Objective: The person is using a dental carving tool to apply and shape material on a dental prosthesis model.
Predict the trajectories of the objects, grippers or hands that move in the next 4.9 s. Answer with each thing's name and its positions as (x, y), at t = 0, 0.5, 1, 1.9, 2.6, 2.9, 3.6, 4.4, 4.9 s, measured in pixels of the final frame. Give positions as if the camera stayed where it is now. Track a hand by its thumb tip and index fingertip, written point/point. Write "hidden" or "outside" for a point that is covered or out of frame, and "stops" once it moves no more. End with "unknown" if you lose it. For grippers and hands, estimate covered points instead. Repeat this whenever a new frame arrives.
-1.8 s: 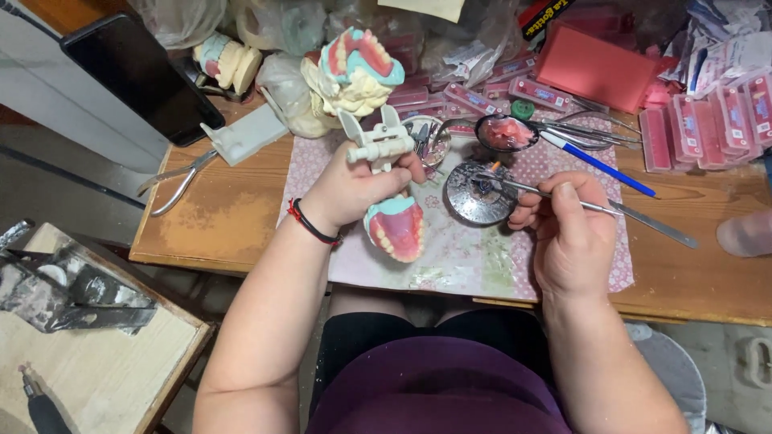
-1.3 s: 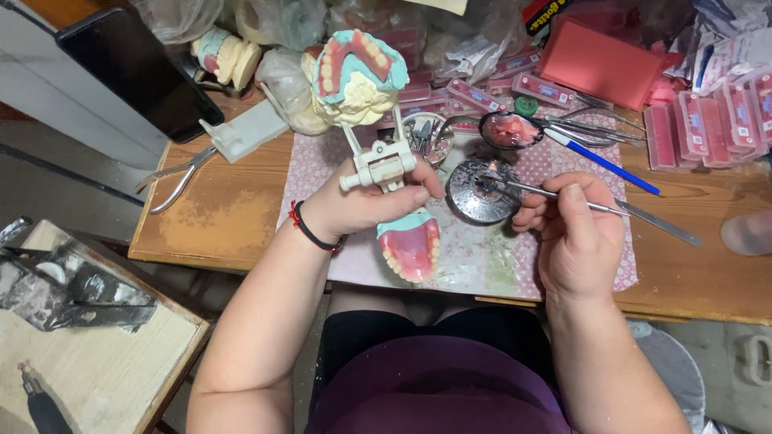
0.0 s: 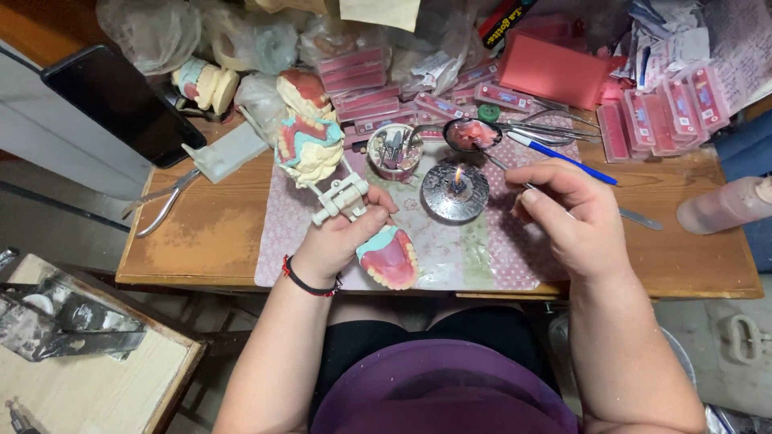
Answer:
white hinged articulator with denture models: (340, 198) (342, 201) (348, 208) (346, 210) (348, 211) (345, 211) (342, 217) (339, 220) (333, 211)
double-ended metal wax spatula: (521, 181) (514, 212) stops
flat metal scalpel: (635, 217) (635, 217) (606, 203) (418, 263) (405, 260) (399, 255) (403, 241) (410, 227) (491, 133)
left hand: (387, 210)/(390, 203) (385, 209)/(387, 206) (392, 215)/(391, 222) (395, 228)/(402, 213) (390, 224)/(402, 208) (390, 219)/(399, 204) (387, 215)/(393, 201) (384, 213)/(390, 198) (372, 212)/(381, 197)
right hand: (524, 195)/(512, 175) (531, 222)/(524, 214) (620, 213)/(608, 197) (434, 268)/(434, 265) (425, 263)/(433, 259) (425, 258)/(433, 253) (426, 246)/(432, 248) (439, 235)/(438, 233) (512, 150)/(499, 119)

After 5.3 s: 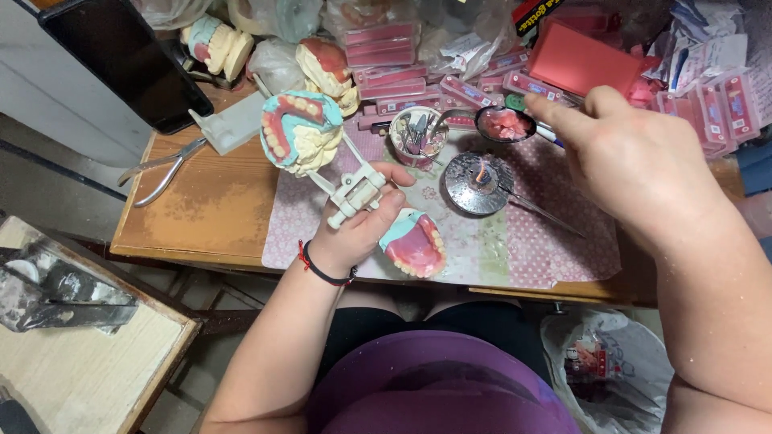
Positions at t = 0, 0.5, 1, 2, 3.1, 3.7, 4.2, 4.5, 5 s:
white hinged articulator with denture models: (357, 193) (376, 194) (386, 193) (385, 191) (403, 190) (404, 192) (304, 175) (292, 171) (291, 172)
flat metal scalpel: (511, 174) (465, 241) (446, 255) (443, 249) (437, 251) (440, 241) (442, 233) (414, 233) (451, 239)
left hand: (400, 196)/(410, 184) (409, 207)/(425, 196) (413, 210)/(430, 200) (415, 210)/(431, 197) (412, 214)/(436, 202) (409, 219)/(440, 200) (357, 190)/(383, 147) (344, 185)/(367, 144) (344, 186)/(362, 145)
right hand: (572, 145)/(535, 101) (470, 242)/(480, 233) (458, 253)/(469, 245) (454, 250)/(468, 239) (447, 248)/(478, 243) (453, 234)/(476, 235) (448, 243)/(438, 227) (426, 235)/(414, 220) (444, 224)/(444, 222)

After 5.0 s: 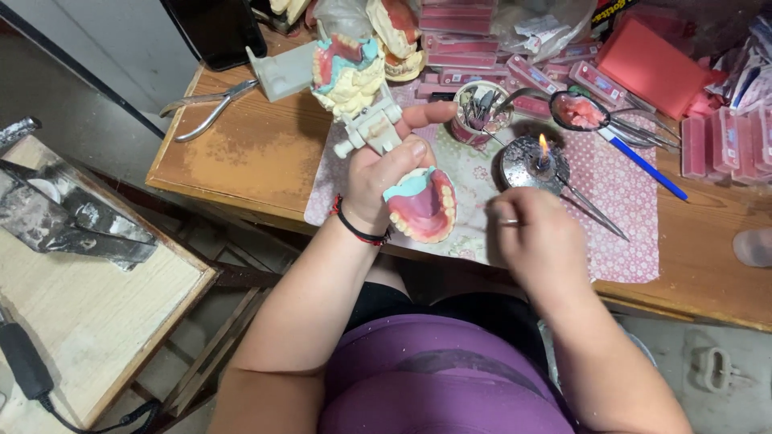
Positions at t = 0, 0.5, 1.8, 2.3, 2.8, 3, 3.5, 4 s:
white hinged articulator with denture models: (369, 125) (376, 127) (383, 128) (387, 127) (392, 117) (409, 93) (520, 23) (498, 73)
double-ended metal wax spatula: (589, 204) (589, 204) (589, 204) (589, 204) (589, 204) (589, 210) (614, 200) (578, 190)
flat metal scalpel: (507, 222) (492, 226) (689, 125) (682, 69) (649, 187) (682, 208) stops
round metal alcohol burner: (532, 168) (532, 168) (532, 168) (532, 168) (532, 168) (532, 168) (532, 168) (547, 155)
left hand: (425, 148)/(446, 109) (435, 151)/(455, 112) (439, 147)/(458, 117) (441, 146)/(458, 117) (451, 123)/(459, 95) (465, 115)/(475, 91) (563, 61)/(570, 50) (535, 110)/(544, 88)
right hand: (500, 206)/(499, 204) (498, 226)/(477, 211) (661, 137)/(654, 137) (654, 92)/(635, 81) (650, 197)/(649, 185) (606, 226)/(611, 221) (577, 219)/(613, 193) (548, 191)/(588, 181)

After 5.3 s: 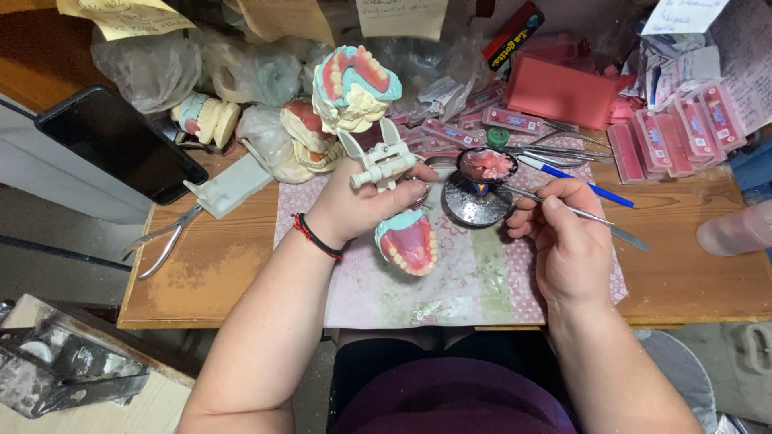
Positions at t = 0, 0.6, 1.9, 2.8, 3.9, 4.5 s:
white hinged articulator with denture models: (385, 165) (387, 166) (375, 176) (396, 173) stops
left hand: (425, 193)/(429, 177) (426, 186)/(427, 173) (413, 215)/(432, 178) (428, 195)/(423, 198) (425, 194)/(436, 194) (425, 193)/(436, 193)

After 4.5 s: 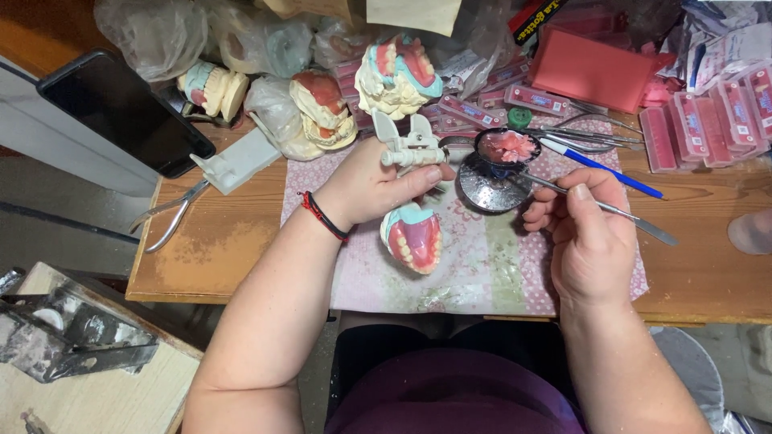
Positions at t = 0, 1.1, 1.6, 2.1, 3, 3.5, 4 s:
double-ended metal wax spatula: (571, 194) (508, 260) (507, 263) (507, 268) (509, 270) (507, 265) (505, 257)
left hand: (438, 175)/(450, 174) (446, 175)/(443, 187) (446, 176)/(434, 194) (444, 174)/(437, 188) (435, 162)/(446, 176) stops
right hand: (576, 186)/(566, 184) (513, 266)/(489, 262) (513, 270)/(488, 266) (512, 273)/(485, 270) (514, 282)/(486, 274) (514, 275)/(486, 265) (515, 264)/(490, 257)

